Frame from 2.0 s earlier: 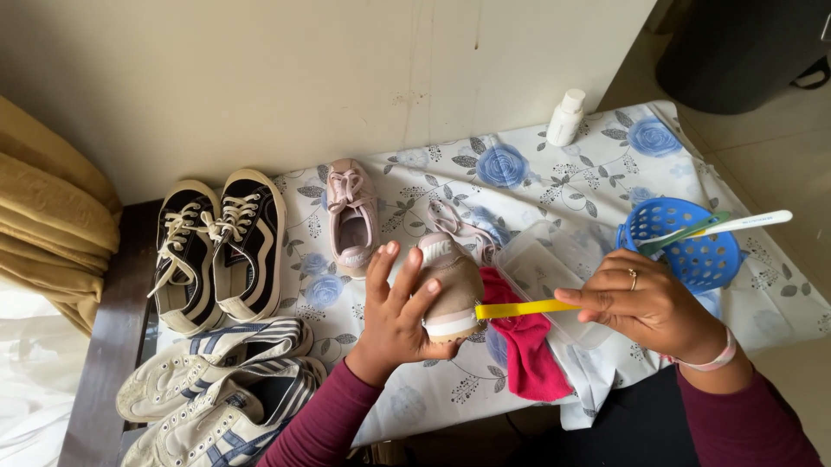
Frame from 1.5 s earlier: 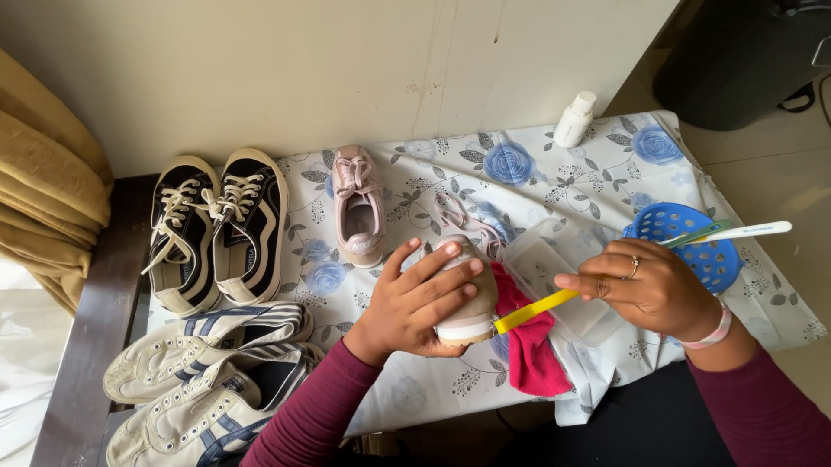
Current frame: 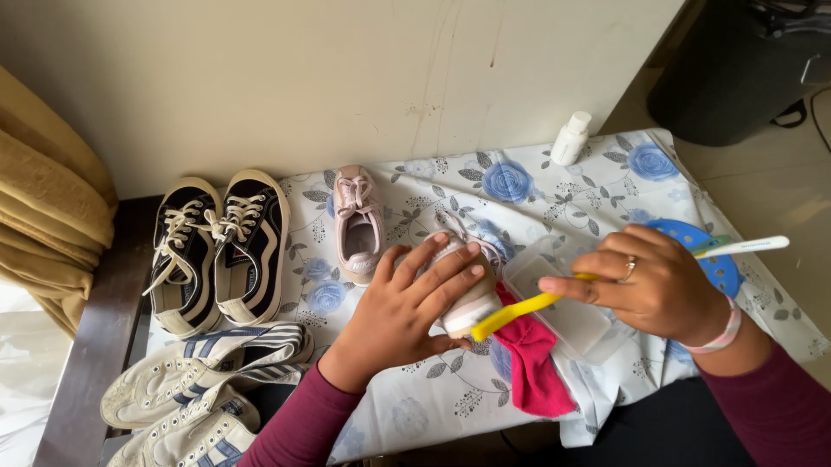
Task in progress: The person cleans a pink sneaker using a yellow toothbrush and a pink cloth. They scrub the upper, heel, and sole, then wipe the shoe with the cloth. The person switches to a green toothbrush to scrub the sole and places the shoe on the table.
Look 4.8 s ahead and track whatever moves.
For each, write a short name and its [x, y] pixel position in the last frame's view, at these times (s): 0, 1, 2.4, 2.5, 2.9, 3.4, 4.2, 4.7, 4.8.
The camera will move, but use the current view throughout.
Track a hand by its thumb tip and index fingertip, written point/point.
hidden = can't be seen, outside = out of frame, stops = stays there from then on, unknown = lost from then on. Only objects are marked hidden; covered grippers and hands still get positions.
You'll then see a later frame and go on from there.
unlaced pink sneaker: [467, 293] [473, 295] [456, 274] [454, 271] [459, 282] [460, 277] [444, 265] stops
yellow toothbrush: [535, 302] [513, 309] [528, 284] [538, 261] [535, 270] [513, 290] [506, 279] [502, 264] [516, 243]
left hand: [477, 339]/[480, 269] [459, 293]/[485, 268] [457, 326]/[463, 248] [453, 330]/[463, 246] [465, 319]/[470, 257] [460, 339]/[467, 254] [457, 318]/[447, 234] [455, 311]/[443, 229] [452, 307]/[437, 225]
right hand: [586, 264]/[546, 279] [578, 256]/[515, 281] [575, 257]/[529, 262] [593, 209]/[539, 229] [588, 226]/[540, 244] [573, 237]/[512, 264] [553, 264]/[525, 264] [545, 253]/[527, 250] [557, 238]/[536, 232]

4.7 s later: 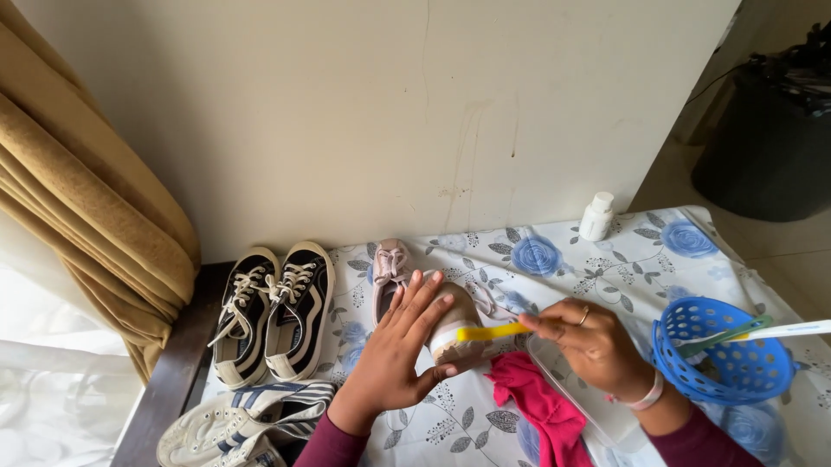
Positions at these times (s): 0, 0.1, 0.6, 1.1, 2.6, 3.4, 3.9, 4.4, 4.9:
unlaced pink sneaker: [456, 324] [454, 324] [455, 321] [459, 322] [457, 324] [437, 316] [440, 317] [462, 324] [459, 325]
yellow toothbrush: [509, 331] [524, 312] [515, 319] [502, 340] [519, 328] [497, 340] [494, 335] [499, 345] [515, 341]
left hand: [459, 370]/[451, 296] [457, 366]/[446, 292] [463, 382]/[452, 294] [467, 392]/[454, 296] [465, 389]/[448, 294] [441, 372]/[419, 284] [448, 380]/[426, 291] [472, 398]/[459, 307] [485, 401]/[462, 307]
right hand: [553, 323]/[527, 318] [566, 309]/[540, 302] [556, 315]/[535, 306] [547, 326]/[520, 325] [555, 322]/[542, 314] [541, 334]/[506, 330] [545, 336]/[507, 328] [545, 339]/[516, 329] [592, 312]/[518, 326]

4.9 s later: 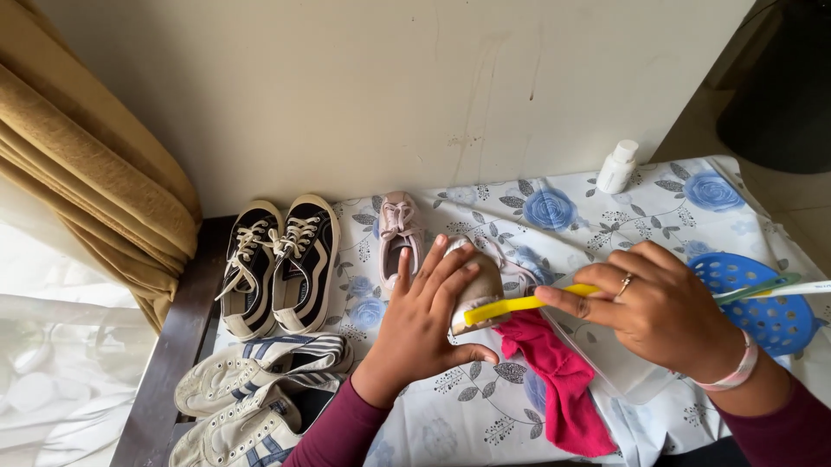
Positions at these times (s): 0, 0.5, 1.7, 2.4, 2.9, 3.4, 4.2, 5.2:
unlaced pink sneaker: [473, 285] [492, 298] [509, 329] [512, 320] [511, 330] [511, 323] [496, 285] [495, 320]
yellow toothbrush: [530, 302] [587, 294] [610, 337] [613, 325] [627, 348] stops
bright pink cloth: [558, 376] [558, 376] [558, 376] [558, 376] [557, 369] [549, 356] [508, 355] [519, 369]
left hand: [499, 364]/[475, 266] [524, 370]/[492, 278] [564, 455]/[566, 408] [598, 416]/[597, 367] [554, 417]/[538, 384] [501, 323]/[495, 300] [484, 265]/[496, 269] [490, 288]/[485, 262]
right hand: [617, 273]/[537, 288] [638, 312]/[604, 288] [629, 352]/[621, 341] [624, 348]/[620, 325] [575, 380]/[576, 394] [574, 365]/[571, 358] [508, 315]/[524, 275] [524, 316]/[513, 295]

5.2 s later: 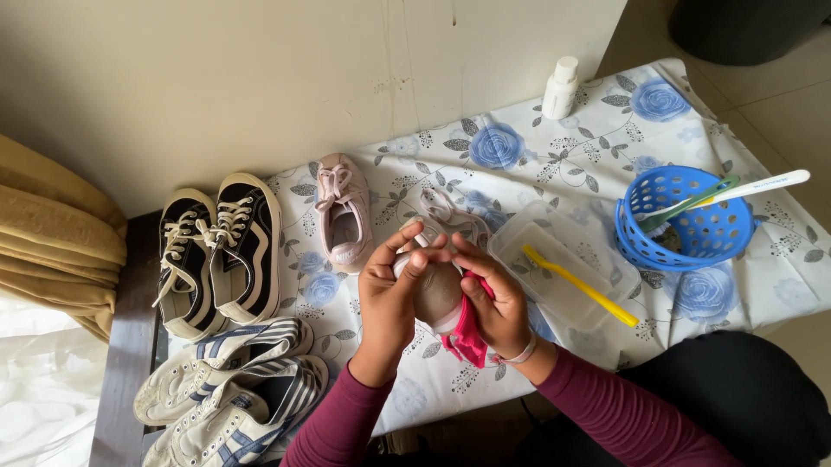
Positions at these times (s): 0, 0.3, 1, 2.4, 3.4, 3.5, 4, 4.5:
unlaced pink sneaker: [436, 285] [425, 279] [426, 266] [392, 226] [463, 264] [462, 266] [442, 257] [451, 253]
left hand: [425, 254]/[419, 224] [422, 260]/[423, 235] [465, 334]/[467, 288] [437, 260]/[341, 225] [449, 305]/[460, 219] [460, 306]/[468, 218] [486, 298]/[447, 234] [489, 308]/[467, 265]
right hand: [464, 276]/[452, 255] [458, 267]/[446, 248] [464, 289]/[441, 249] [425, 285]/[429, 221] [443, 304]/[492, 228] [439, 291]/[491, 237] [447, 284]/[466, 241] [478, 299]/[455, 264]

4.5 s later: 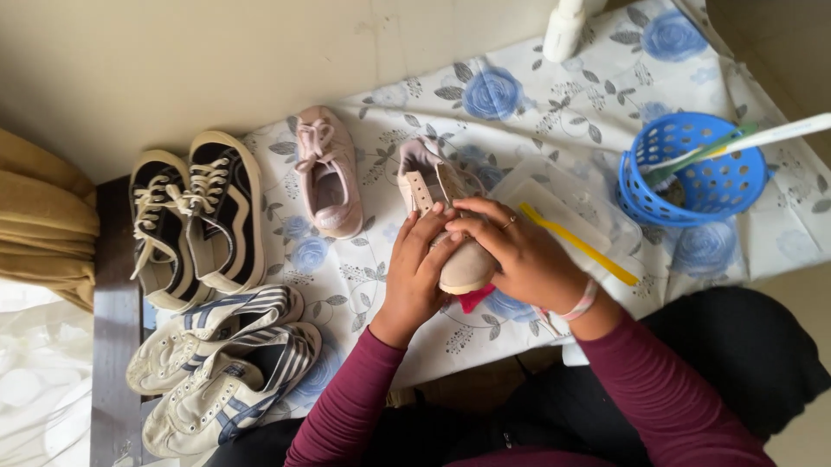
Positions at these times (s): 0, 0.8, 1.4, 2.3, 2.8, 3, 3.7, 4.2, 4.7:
unlaced pink sneaker: [444, 214] [459, 210] [458, 209] [463, 205] [437, 214] [427, 224] [415, 225] [408, 227] [400, 219]
yellow toothbrush: [579, 244] [567, 212] [558, 222] [556, 229] [539, 229] [549, 236] [501, 254] [493, 252] [490, 236]
bright pink cloth: [473, 298] hidden hidden [491, 291] [476, 276] [465, 286] [444, 294] [437, 295] [434, 287]
left hand: [486, 272]/[462, 227] [475, 251]/[482, 235] [474, 249]/[480, 233] [502, 293]/[483, 227] [472, 299]/[436, 212] [456, 298]/[429, 221] [430, 289]/[421, 226] [430, 289]/[420, 224] [419, 281]/[408, 216]
right hand: [474, 262]/[449, 227] [598, 246]/[572, 215] [582, 253]/[550, 223] [576, 257]/[544, 225] [578, 234]/[549, 214] [570, 249]/[551, 219] [519, 251]/[509, 243] [513, 244]/[505, 242] [512, 230]/[502, 229]

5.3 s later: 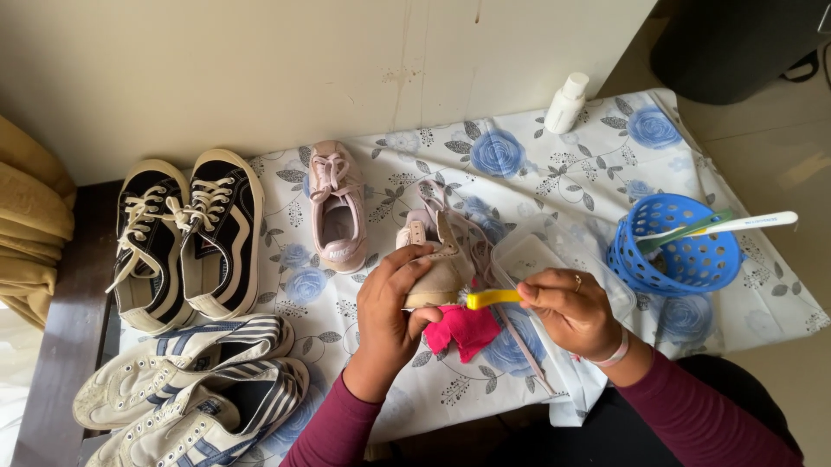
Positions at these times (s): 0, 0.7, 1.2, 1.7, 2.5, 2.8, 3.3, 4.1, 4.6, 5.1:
unlaced pink sneaker: [436, 263] [440, 265] [429, 266] [420, 270] [420, 272] [422, 273] [416, 271] [419, 270] [427, 272] [428, 269]
yellow toothbrush: [509, 296] [499, 304] [483, 304] [505, 301] [498, 304] [503, 310] [490, 297] [481, 301] [456, 321] [461, 312]
bright pink cloth: [464, 331] [464, 340] [451, 349] [434, 354] [433, 360] [432, 360] [428, 358] [431, 358] [436, 359] [438, 360]
left hand: [442, 321]/[429, 256] [469, 324]/[445, 259] [470, 322]/[445, 266] [453, 320]/[439, 264] [469, 325]/[446, 268] [453, 326]/[447, 265] [465, 321]/[439, 263] [473, 324]/[443, 266] [474, 331]/[449, 270] [477, 336]/[452, 270]
right hand: [522, 295]/[514, 290] [536, 292]/[521, 302] [553, 276]/[496, 292] [563, 293]/[517, 288] [566, 288]/[506, 292] [576, 305]/[512, 296] [545, 292]/[506, 284] [533, 288]/[489, 286] [513, 304]/[471, 309] [522, 292]/[474, 298]

